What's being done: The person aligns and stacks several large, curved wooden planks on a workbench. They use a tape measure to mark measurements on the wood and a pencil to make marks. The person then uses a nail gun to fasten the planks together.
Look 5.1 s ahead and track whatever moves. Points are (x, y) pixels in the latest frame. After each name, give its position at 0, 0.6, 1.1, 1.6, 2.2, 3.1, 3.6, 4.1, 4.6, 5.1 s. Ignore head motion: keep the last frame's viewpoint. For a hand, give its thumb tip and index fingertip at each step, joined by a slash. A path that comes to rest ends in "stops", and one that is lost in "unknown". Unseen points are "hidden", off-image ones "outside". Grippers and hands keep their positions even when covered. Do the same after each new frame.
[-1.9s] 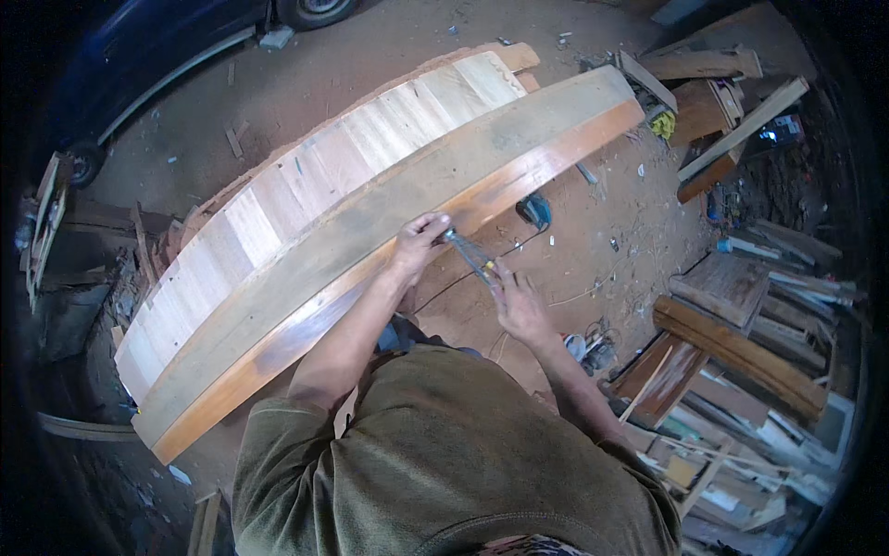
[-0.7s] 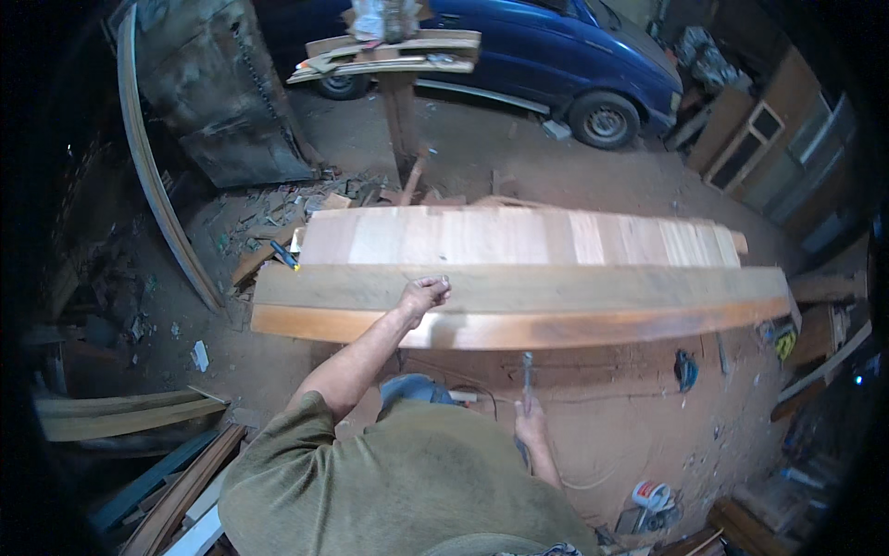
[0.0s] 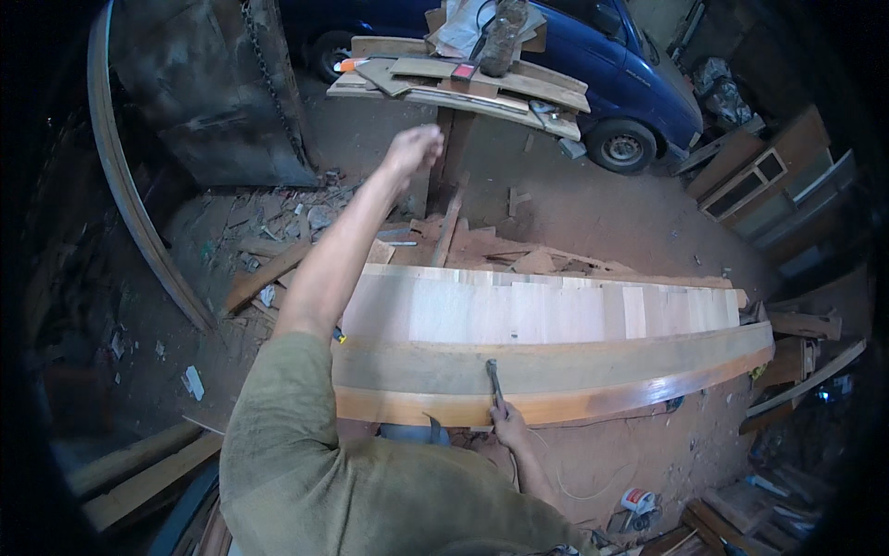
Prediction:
metal pincers: (496, 388) (482, 413) (399, 376) (369, 351) (381, 363) outside outside outside hidden hidden
black spring clamp with yellow tips: (339, 335) (339, 335) (339, 335) (341, 330) (274, 303) outside outside outside hidden hidden
left hand: (433, 131)/(440, 141) (278, 403)/(290, 411) (305, 288)/(304, 304) (322, 296)/(329, 303) (281, 276)/(296, 283) (448, 524)/(449, 520) (473, 541)/(479, 531) (526, 529)/(514, 527) outside (569, 354)/(559, 329)
right hand: (492, 409)/(497, 406) (480, 431)/(485, 430) (413, 399)/(421, 383) (371, 375)/(385, 359) (367, 376)/(364, 384) outside outside outside (600, 515)/(603, 517) (662, 404)/(653, 407)

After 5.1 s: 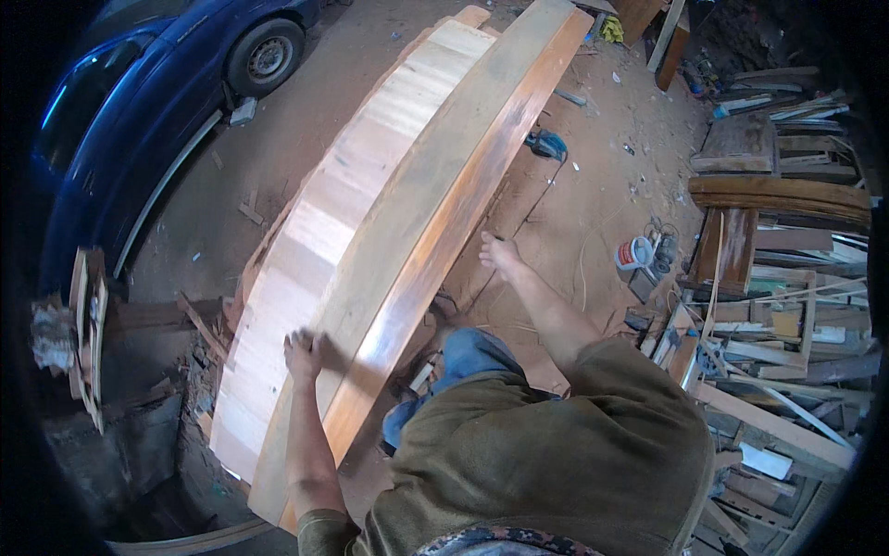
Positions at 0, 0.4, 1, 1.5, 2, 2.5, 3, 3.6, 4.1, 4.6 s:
long plywood template with orange edge strip: (410, 236) (425, 206) (401, 193) (402, 173) (348, 251) (292, 311) (184, 327) (217, 253) (233, 271) (234, 278)
wide glued wooden panel: (333, 208) (333, 208) (333, 208) (333, 208) (333, 208) (333, 208) (333, 208) (333, 208) (333, 208) (353, 292)
left hand: (321, 339)/(295, 331) (319, 339)/(299, 338) (290, 373)/(270, 385) (312, 370)/(298, 379) (300, 372)/(289, 375) (264, 369)/(256, 373) (169, 394)/(170, 395) (289, 499)/(289, 501) (259, 439)/(258, 438) (244, 357)/(233, 350)
right hand: (482, 235)/(484, 241) (467, 206)/(477, 214) (461, 150)/(453, 173) (445, 123)/(466, 90) (449, 111)/(442, 90) (416, 111)/(402, 98) (238, 192)/(229, 181) (200, 306)/(201, 304) (220, 329)/(220, 327) (449, 261)/(467, 259)

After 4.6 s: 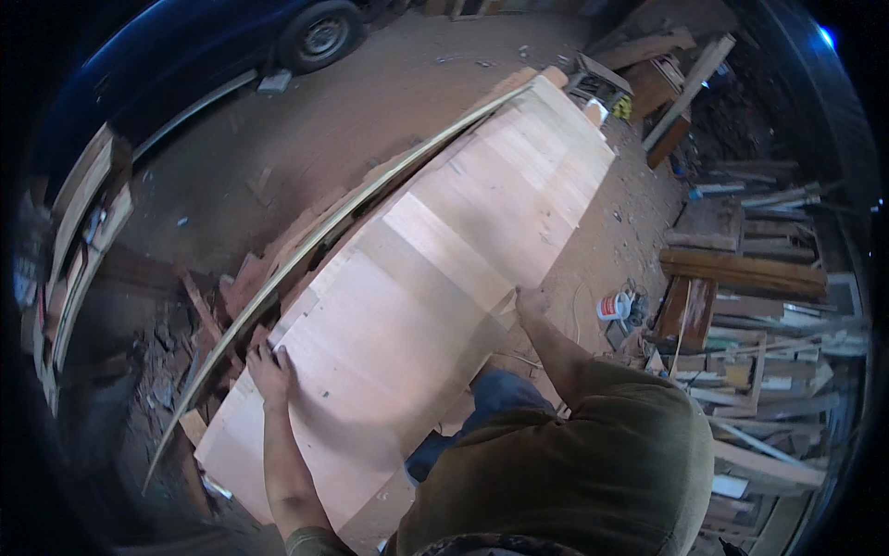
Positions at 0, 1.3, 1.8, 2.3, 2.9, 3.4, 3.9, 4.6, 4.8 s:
wide glued wooden panel: (410, 299) (394, 251) (360, 207) (354, 235) (434, 266) (527, 230) (512, 177) (325, 105) (236, 190)
left hand: (280, 350)/(263, 339) (542, 335)/(528, 331) (488, 285)/(443, 304) (399, 351)/(359, 397) (653, 372)/(616, 426) (606, 395)/(588, 401) (495, 400)/(491, 388) (621, 489)/(560, 476) (577, 535)/(525, 518)
right hand: (519, 285)/(532, 286) (579, 298)/(574, 292) (547, 207)/(550, 171) (593, 105)/(588, 109) (717, 89)/(701, 83) (787, 146)/(778, 126) (775, 289)/(776, 286) (691, 233)/(707, 187) (551, 299)/(531, 266)

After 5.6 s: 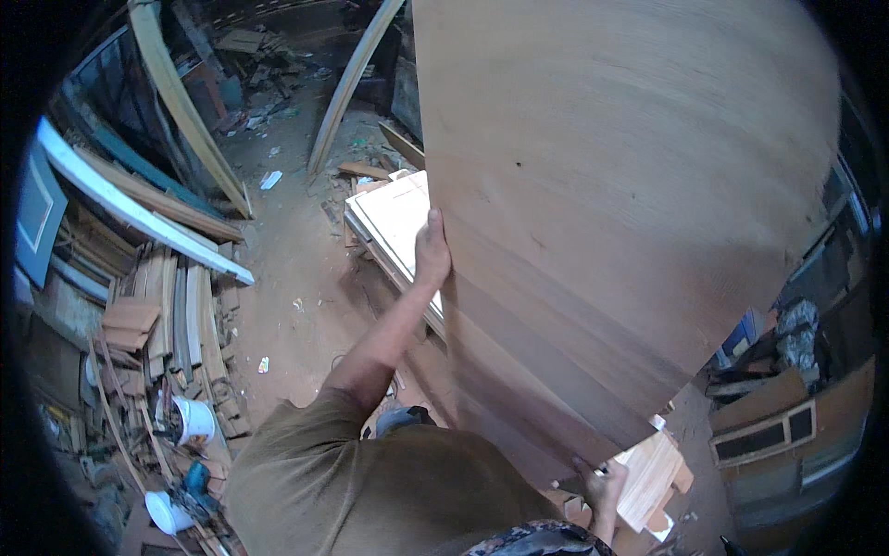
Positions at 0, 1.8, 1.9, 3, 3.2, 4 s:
wide glued wooden panel: (597, 243) (504, 276) (497, 288) (479, 387) (452, 355) (483, 401)
left hand: (433, 210)/(454, 216) (489, 223)/(488, 249) (494, 219)/(495, 245) (394, 298)/(392, 304) (395, 312)/(400, 323) (385, 307)/(386, 316)
right hand: (578, 464)/(589, 454) (602, 322)/(610, 314) (616, 331)/(627, 324) (568, 531)/(563, 528) (568, 507)/(562, 504) (546, 510)/(535, 514)

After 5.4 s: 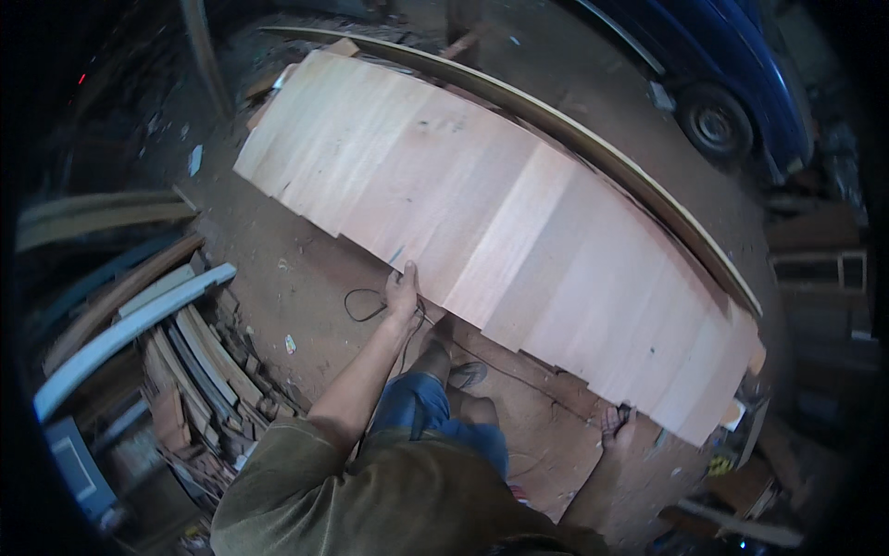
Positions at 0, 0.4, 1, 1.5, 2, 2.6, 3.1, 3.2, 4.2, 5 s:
wide glued wooden panel: (507, 236) (505, 215) (499, 207) (495, 216) stops
dark pencil: hidden hidden hidden hidden hidden (393, 98) (382, 301) (362, 421) hidden hidden
pink and blue tape measure: hidden hidden hidden hidden hidden hidden (336, 531) (336, 531) (362, 523) (370, 483)
left hand: (411, 260)/(408, 267) (409, 244)/(401, 253) (410, 245)/(409, 256) (348, 320)/(357, 320) (286, 288)/(290, 295) (274, 133)/(271, 127) (290, 138)/(291, 139) (309, 130)/(311, 129) (270, 230)/(273, 213) (306, 360)/(312, 351)
right hand: (636, 405)/(623, 401) (639, 388)/(632, 380) (639, 391)/(628, 384) (679, 439)/(686, 405) unknown

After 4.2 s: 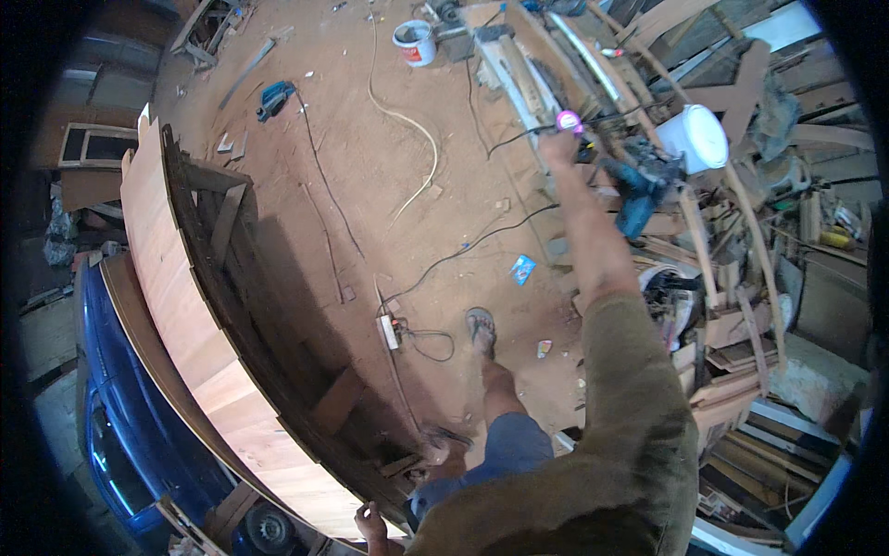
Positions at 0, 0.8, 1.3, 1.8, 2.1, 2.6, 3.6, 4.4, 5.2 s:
dark pencil: hidden hidden (380, 378) (389, 349) (378, 309) (356, 275) (325, 224) (418, 273) (398, 369)
pink and blue tape measure: (568, 124) (431, 239) (257, 454) (246, 440) (241, 433) (243, 430) hidden hidden hidden
thin wood strip: (400, 389) (400, 389) (400, 389) (395, 362) (372, 302) hidden hidden hidden hidden
thin wood strip: (314, 206) (314, 206) (314, 206) (314, 206) (314, 206) (314, 206) (314, 206) (314, 206) (394, 362)
left hand: (372, 501)/(368, 505) (366, 437)/(375, 428) (268, 449)/(257, 445) (233, 435)/(221, 436) (240, 424)/(229, 426) (246, 421)/(235, 420) (230, 429)/(225, 431) (236, 436)/(229, 440) (229, 451)/(221, 451)
right hand: (545, 134)/(558, 131) (434, 264)/(429, 229) (374, 397)/(380, 383) (384, 353)/(392, 351) (375, 315)/(381, 306) (531, 431)/(547, 427) (328, 230)/(333, 226) (418, 283)/(425, 275) (392, 377)/(405, 375)

